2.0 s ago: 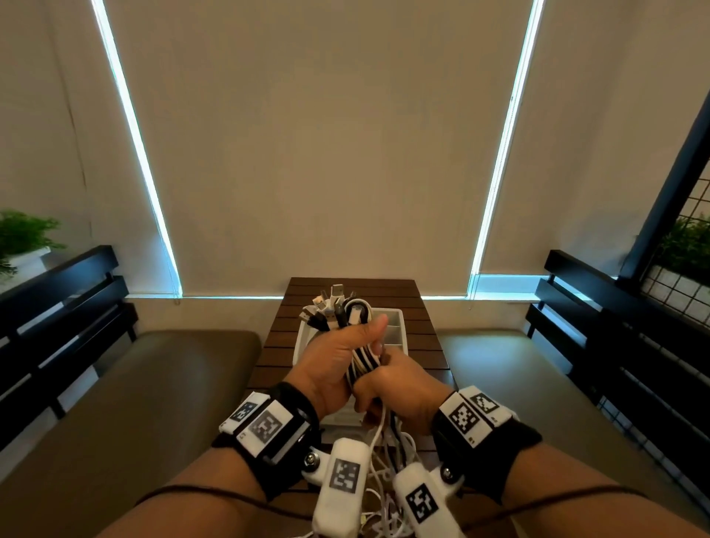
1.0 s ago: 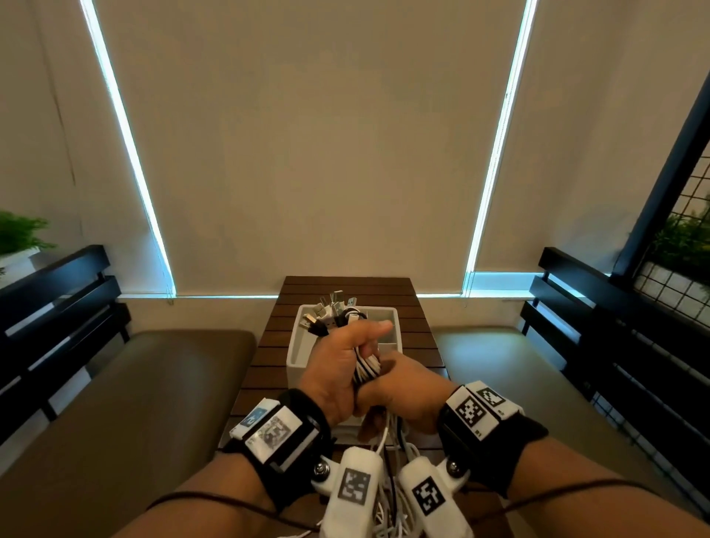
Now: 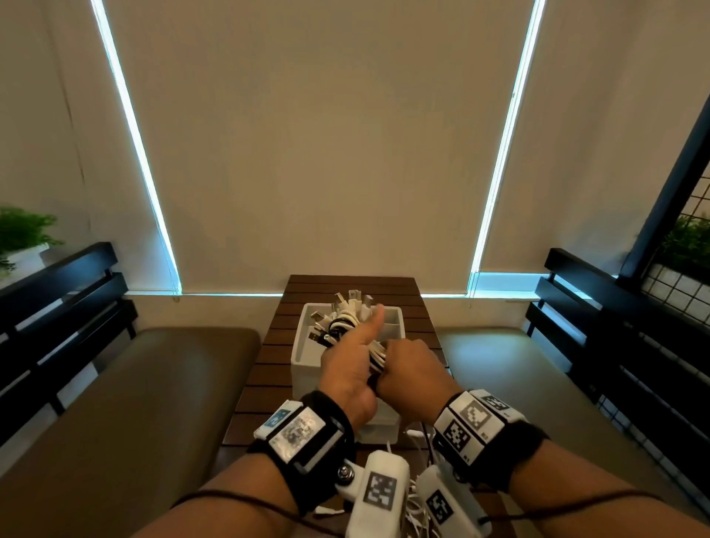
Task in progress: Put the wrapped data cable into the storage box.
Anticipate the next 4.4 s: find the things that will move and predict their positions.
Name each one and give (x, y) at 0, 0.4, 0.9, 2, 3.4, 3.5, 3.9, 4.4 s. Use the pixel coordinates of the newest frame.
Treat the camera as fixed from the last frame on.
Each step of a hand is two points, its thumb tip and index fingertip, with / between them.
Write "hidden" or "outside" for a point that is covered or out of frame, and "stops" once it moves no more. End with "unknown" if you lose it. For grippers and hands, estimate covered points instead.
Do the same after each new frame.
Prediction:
bundle of white and black data cables: (364, 346) (368, 353) (371, 356) (357, 358) (365, 382) (366, 383) (363, 384) (369, 393)
left hand: (396, 313)/(389, 318) (375, 306)/(391, 315) (385, 305)/(405, 327) (347, 298)/(355, 315) (401, 393)/(407, 367) (402, 403)/(402, 377) (380, 403)/(387, 388) (406, 392)/(406, 390)
right hand: (368, 366)/(370, 366) (367, 407)/(360, 385) (361, 399)/(352, 375) (362, 411)/(353, 375) (389, 393)/(380, 378) (386, 399)/(371, 378) (402, 390)/(396, 357) (392, 383)/(399, 353)

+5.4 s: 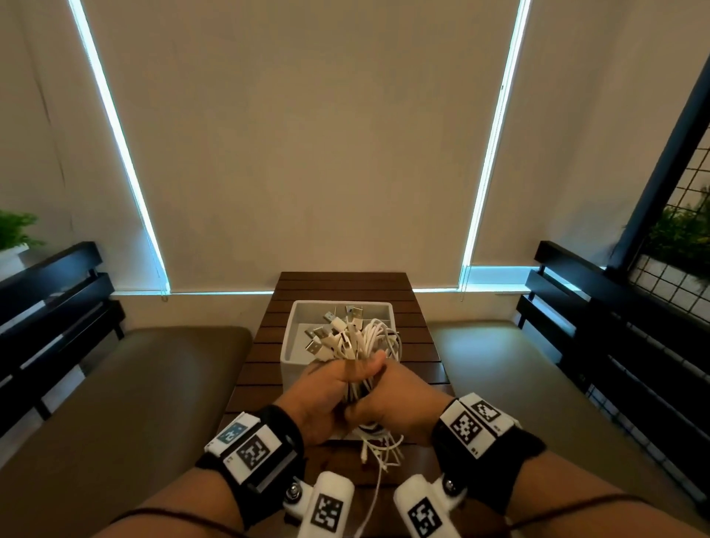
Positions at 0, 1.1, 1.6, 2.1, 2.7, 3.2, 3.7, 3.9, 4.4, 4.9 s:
bundle of white and black data cables: (359, 372) (362, 400) (368, 404) (361, 392) (353, 393) (353, 375) (355, 365) (352, 365) (355, 374) (359, 382)
left hand: (380, 355)/(389, 359) (386, 372)/(401, 374) (395, 383)/(402, 385) (388, 381)/(386, 372) (369, 380)/(375, 370) (370, 368)/(357, 370) (360, 347)/(357, 348) (356, 347)/(354, 348) (375, 355)/(387, 349) (386, 369)/(385, 351)
right hand: (340, 422)/(324, 379) (344, 459)/(338, 435) (354, 452)/(358, 448) (347, 418)/(343, 405) (372, 368)/(396, 363) (373, 365)/(364, 356) (369, 331)/(370, 352) (369, 342)/(361, 358) (372, 333)/(379, 337) (371, 338)/(385, 347)

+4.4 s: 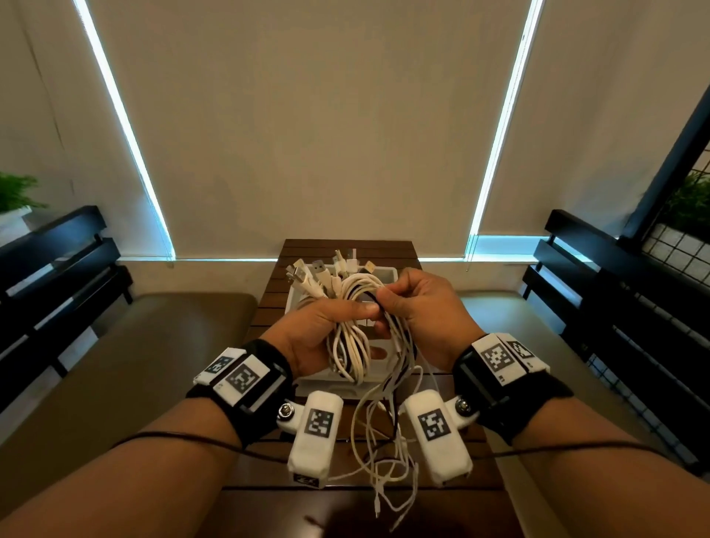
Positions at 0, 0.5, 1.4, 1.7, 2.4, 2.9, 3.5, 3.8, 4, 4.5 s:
bundle of white and black data cables: (357, 331) (361, 339) (370, 341) (371, 334) (374, 341) (371, 340) (372, 349) (366, 347) (374, 335) (364, 320)
left hand: (378, 312)/(390, 307) (389, 325)/(388, 310) (395, 326)/(395, 318) (401, 314)/(396, 314) (399, 327)/(407, 311) (386, 329)/(404, 309) (392, 341)/(393, 344) (388, 338)/(386, 344) (407, 322)/(398, 322) (395, 300)/(386, 300)
right hand: (376, 291)/(382, 294) (374, 296)/(388, 304) (370, 300)/(368, 312) (349, 365)/(336, 340) (355, 385)/(335, 350) (350, 394)/(351, 387) (348, 397)/(342, 392) (350, 395)/(336, 378) (361, 370)/(351, 359) (359, 341)/(359, 320)

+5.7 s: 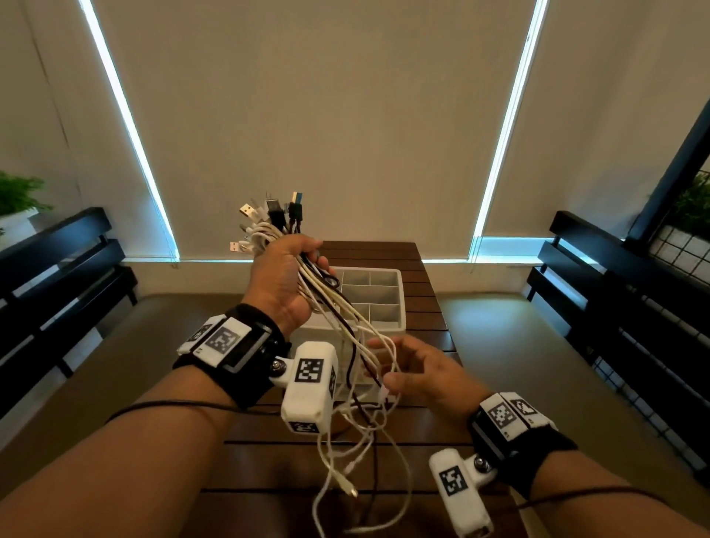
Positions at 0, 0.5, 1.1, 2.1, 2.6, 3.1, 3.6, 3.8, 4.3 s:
bundle of white and black data cables: (319, 294) (319, 281) (352, 295) (341, 324) (354, 336) (347, 335) (351, 317) (360, 317) (359, 329)
left hand: (321, 243)/(311, 249) (316, 232)/(305, 238) (369, 266)/(358, 270) (374, 334)/(375, 329) (375, 363)/(386, 342) (373, 352)/(373, 350) (370, 319)/(373, 320) (381, 315)/(380, 311) (379, 326)/(380, 331)
right hand: (382, 379)/(369, 350) (407, 327)/(392, 341) (345, 342)/(339, 310) (368, 357)/(358, 350) (368, 357)/(361, 321) (384, 327)/(395, 305) (342, 368)/(367, 328) (336, 388)/(340, 351) (345, 395)/(341, 375)

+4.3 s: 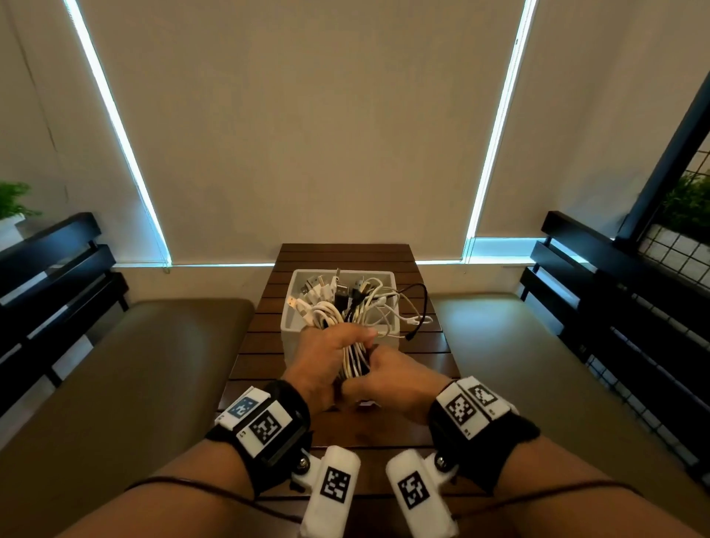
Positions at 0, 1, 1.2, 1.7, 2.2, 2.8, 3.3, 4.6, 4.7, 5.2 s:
bundle of white and black data cables: (352, 333) (361, 352) (362, 348) (363, 350) (367, 349) (333, 359) (330, 349) (333, 332) stops
left hand: (372, 329)/(373, 334) (388, 357)/(389, 339) (387, 361)/(397, 347) (391, 347)/(392, 338) (397, 356)/(391, 337) (349, 359)/(354, 347) (353, 351)/(356, 338) (349, 325)/(342, 333) (352, 330)/(345, 339) (359, 331)/(352, 337)
right hand: (337, 400)/(333, 380) (341, 433)/(337, 413) (368, 415)/(363, 436) (359, 410)/(353, 379) (357, 399)/(348, 384) (358, 375)/(371, 349) (379, 323)/(378, 340) (384, 313)/(370, 295) (380, 315)/(366, 299) (370, 316)/(368, 315)

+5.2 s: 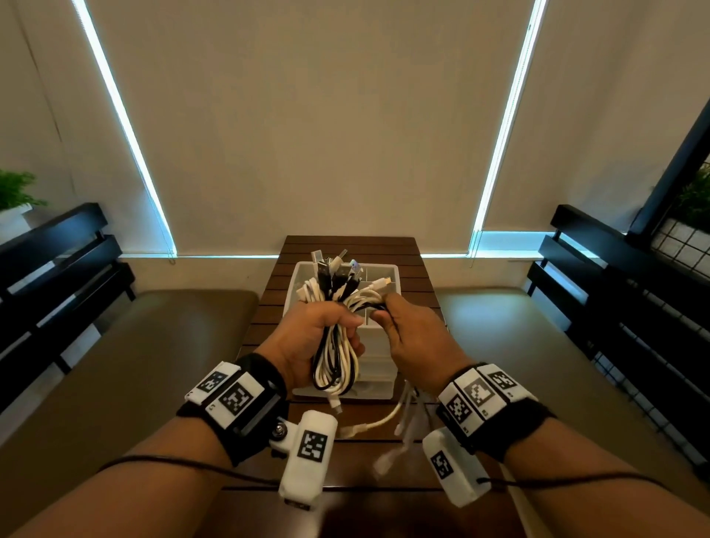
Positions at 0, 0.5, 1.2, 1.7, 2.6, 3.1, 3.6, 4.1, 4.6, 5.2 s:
bundle of white and black data cables: (338, 327) (347, 335) (365, 346) (364, 354) (366, 338) (365, 340) (366, 337) (358, 328) (347, 331) (350, 326)
left hand: (360, 325)/(353, 331) (366, 335)/(368, 334) (384, 347)/(398, 333) (388, 354)/(398, 337) (392, 314)/(395, 306) (383, 309)/(390, 316) (381, 304)/(390, 316) (395, 306)/(385, 321) (362, 318)/(360, 320) (370, 323)/(365, 315)
right hand: (372, 310)/(370, 309) (381, 316)/(374, 329) (384, 312)/(372, 329) (383, 330)/(399, 334) (361, 392)/(355, 378) (363, 396)/(351, 368) (364, 391)/(356, 357) (366, 360)/(375, 338) (382, 393)/(383, 372) (374, 412)/(371, 397)

